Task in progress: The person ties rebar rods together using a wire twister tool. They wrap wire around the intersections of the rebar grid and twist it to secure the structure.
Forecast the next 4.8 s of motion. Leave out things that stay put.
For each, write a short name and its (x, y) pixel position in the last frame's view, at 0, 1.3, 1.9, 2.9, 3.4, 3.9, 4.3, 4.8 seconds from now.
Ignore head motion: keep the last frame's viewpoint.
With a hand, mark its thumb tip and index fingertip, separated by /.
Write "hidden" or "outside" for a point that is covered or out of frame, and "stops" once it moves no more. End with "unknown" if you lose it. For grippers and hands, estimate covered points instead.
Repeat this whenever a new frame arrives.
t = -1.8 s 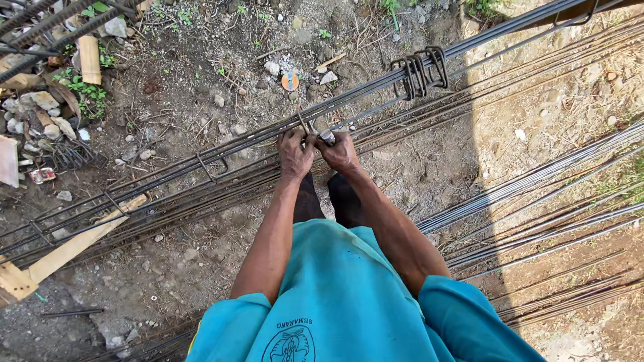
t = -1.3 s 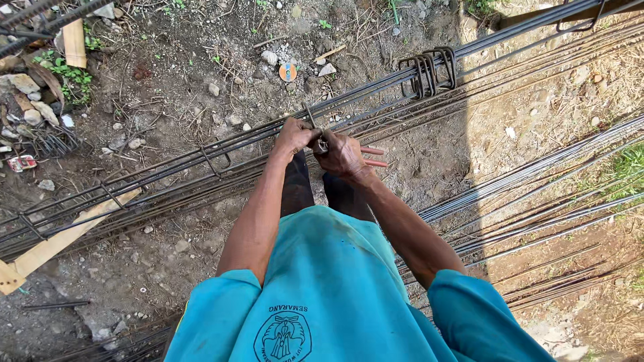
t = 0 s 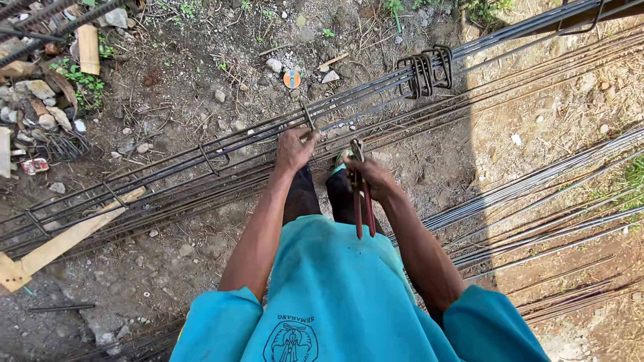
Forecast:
red-handled steel pincers: (361, 183) (341, 181) (333, 168) (392, 226) (457, 189) (397, 227) (386, 216) (415, 199)
short piece of thin tie wire: (318, 134) (333, 145) (325, 142) (349, 151) (366, 225) (369, 212) (361, 200) (400, 175)
left hand: (316, 133)/(319, 140) (332, 145)/(329, 147) (339, 144)/(333, 149) (350, 161)/(359, 169) (358, 215)/(365, 217) (362, 205)/(370, 206) (349, 190)/(358, 188) (372, 177)/(382, 178)
right hand: (345, 162)/(347, 163) (322, 183)/(333, 154) (330, 190)/(343, 200) (395, 267)/(389, 265) (426, 197)/(419, 200) (374, 236)/(384, 241) (372, 220)/(378, 232) (405, 207)/(409, 214)

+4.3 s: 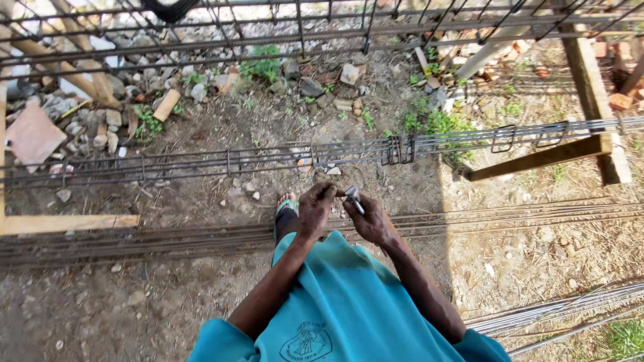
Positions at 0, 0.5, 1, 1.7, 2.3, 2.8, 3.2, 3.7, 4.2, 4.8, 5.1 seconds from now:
red-handled steel pincers: (355, 201) (379, 201) (394, 224) (370, 228) (361, 212) (376, 203) (389, 176) (433, 159) (419, 152) (453, 139) (401, 151)
short piece of thin tie wire: (340, 191) (371, 183) (380, 211) hidden hidden hidden hidden hidden hidden hidden hidden
rectangular steel stirrup: (410, 149) (410, 149) (410, 149) (410, 149) (410, 149) (410, 149) (410, 149) (410, 149) (412, 155) (460, 136) (446, 144)
left hand: (333, 187)/(339, 186) (351, 183)/(358, 186) (373, 196)/(378, 200) (299, 156)/(298, 151) (310, 155)/(301, 159) (311, 158)/(306, 163) (315, 155)/(311, 160) (315, 152)/(306, 157) (311, 154)/(304, 161) stops
right hand: (345, 202)/(347, 216) (371, 205)/(373, 215) (387, 226)/(392, 238) (365, 233)/(368, 239) (356, 216)/(359, 219) (369, 204)/(370, 208) (382, 178)/(385, 183) (425, 156)/(426, 162) (416, 159)/(418, 158) (445, 138)/(449, 144) (396, 151)/(400, 156)

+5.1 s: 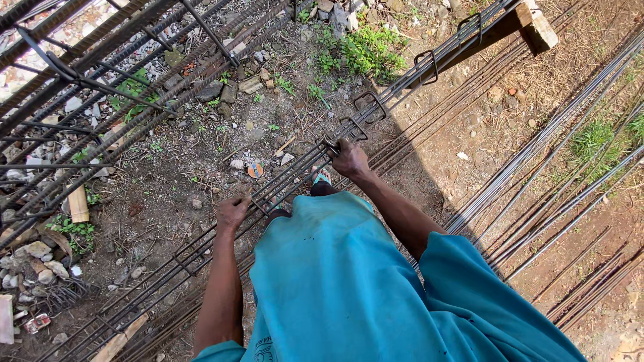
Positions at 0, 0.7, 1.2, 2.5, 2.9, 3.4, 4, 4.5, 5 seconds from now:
red-handled steel pincers: (332, 148) (351, 132) (347, 131) (73, 195) (72, 191) (57, 195) (69, 187) (83, 191) (86, 193)
bunch of rectangular steel stirrups: (332, 149) (349, 132) (347, 131) (341, 137) stops
left hand: (252, 198)/(247, 199) (251, 197)/(248, 199) (246, 192)/(245, 195) (19, 213)/(2, 207) outside (1, 221)/outside (17, 216)/(3, 213) (19, 215)/(11, 202) (37, 208)/(1, 198)
right hand: (328, 152)/(334, 151) (345, 136)/(352, 132) (345, 136)/(352, 136) (8, 189)/(28, 189) (21, 195)/(25, 196) (7, 199)/(20, 207) (25, 191)/(30, 197) (34, 192)/(43, 197) (34, 198)/(40, 196)

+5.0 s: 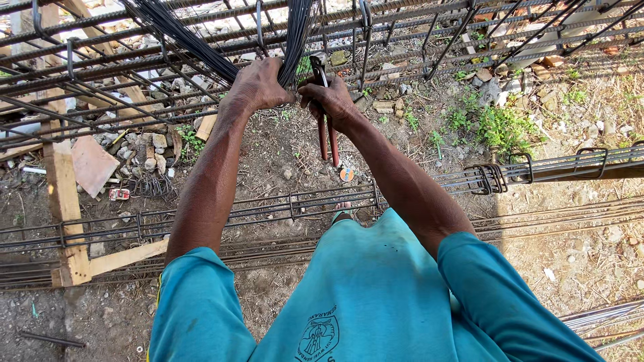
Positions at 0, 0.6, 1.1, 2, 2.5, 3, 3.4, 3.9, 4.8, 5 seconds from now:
red-handled steel pincers: (325, 106) (327, 116) (319, 136) (312, 135) (313, 160) (319, 151) (309, 182) (335, 200) (321, 205) (322, 206)
long strand of thin tie wire: (296, 93) (300, 88) (298, 101) (307, 80) (308, 101) (314, 85) (299, 132) (319, 153) (317, 145) (315, 146)
bundle of black tie wire: (266, 88) (267, 87) (263, 89) (277, 80) (277, 80) (277, 80) (277, 80) (273, 85) (266, 93) (266, 93)
left hand: (293, 98)/(277, 79) (298, 94)/(279, 74) (289, 104)/(276, 69) (326, 35)/outside (328, 16)/outside outside outside unknown
right hand: (299, 90)/(300, 91) (308, 88)/(310, 92) (307, 100)/(306, 108) (304, 102)/(301, 109) (298, 131)/(293, 140) (309, 115)/(300, 130) (290, 164)/(281, 180) (317, 183)/(309, 196) (310, 180)/(308, 190) (310, 178)/(310, 184)

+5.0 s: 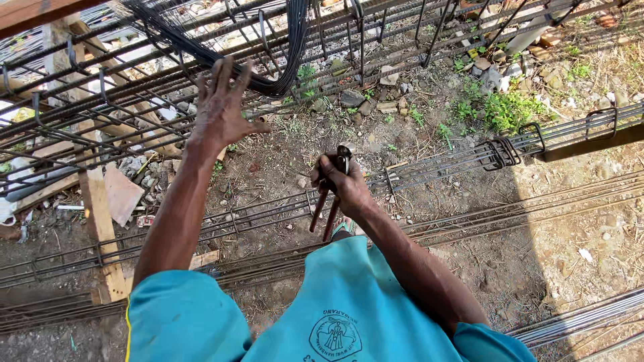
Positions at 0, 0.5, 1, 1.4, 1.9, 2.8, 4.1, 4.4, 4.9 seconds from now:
red-handled steel pincers: (335, 186) (334, 189) (336, 181) (332, 191) (333, 188) (351, 220) outside outside (567, 337)
long strand of thin tie wire: (322, 131) (321, 137) (325, 133) (323, 140) (327, 136) (343, 166) (625, 293) (627, 271) (600, 241)
left hand: (275, 125)/(245, 62) (256, 123)/(264, 130) (250, 112)/(231, 115) (290, 93)/(283, 52) (336, 69)/(329, 22) (320, 58)/(332, 19) (293, 122)/(283, 62) (278, 115)/(274, 58) (263, 107)/(255, 61)
right hand: (321, 161)/(321, 167) (321, 158)/(319, 166) (321, 153)/(319, 162) (319, 162)/(320, 167) (317, 165)/(317, 173) (332, 200)/(329, 219) (633, 357)/(609, 352) (601, 338)/(587, 333) (582, 309)/(566, 307)

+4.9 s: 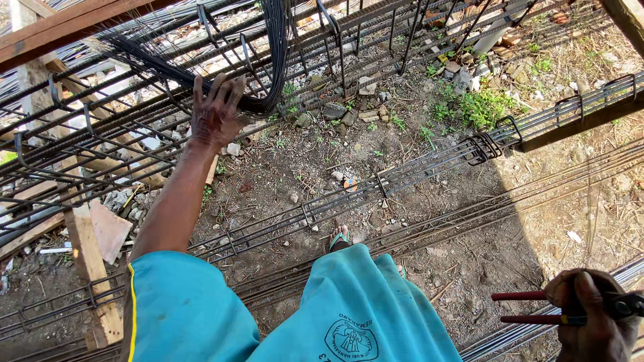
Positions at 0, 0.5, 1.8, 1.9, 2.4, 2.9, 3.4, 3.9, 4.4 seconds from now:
red-handled steel pincers: (574, 307) (559, 299) (563, 297) (560, 301) (550, 294) (538, 310) (500, 327) (528, 269) (492, 250)
long strand of thin tie wire: (589, 211) (572, 206) (555, 218) (550, 217) (535, 216) (500, 254) (462, 260) (493, 258) (465, 244)
bundle of black tie wire: (254, 104) (256, 98) (244, 82) (255, 85) (262, 96) (273, 99) stops
left hand: (253, 123)/(242, 79) (269, 146)/(262, 79) (272, 31)/(251, 38) (285, 35)/(263, 44) (312, 102)/(273, 58) (365, 153)/(353, 133) (417, 194)/(427, 193) (470, 251)/(487, 257) (460, 249)/(476, 269)
right hand: (583, 277)/(568, 278) (564, 269)/(550, 271) (558, 269)/(544, 272) (553, 274)/(539, 277) (544, 267)/(531, 269) (505, 288)/(495, 285) (493, 325)/(493, 333) (501, 246)/(496, 261) (480, 241)/(476, 248)

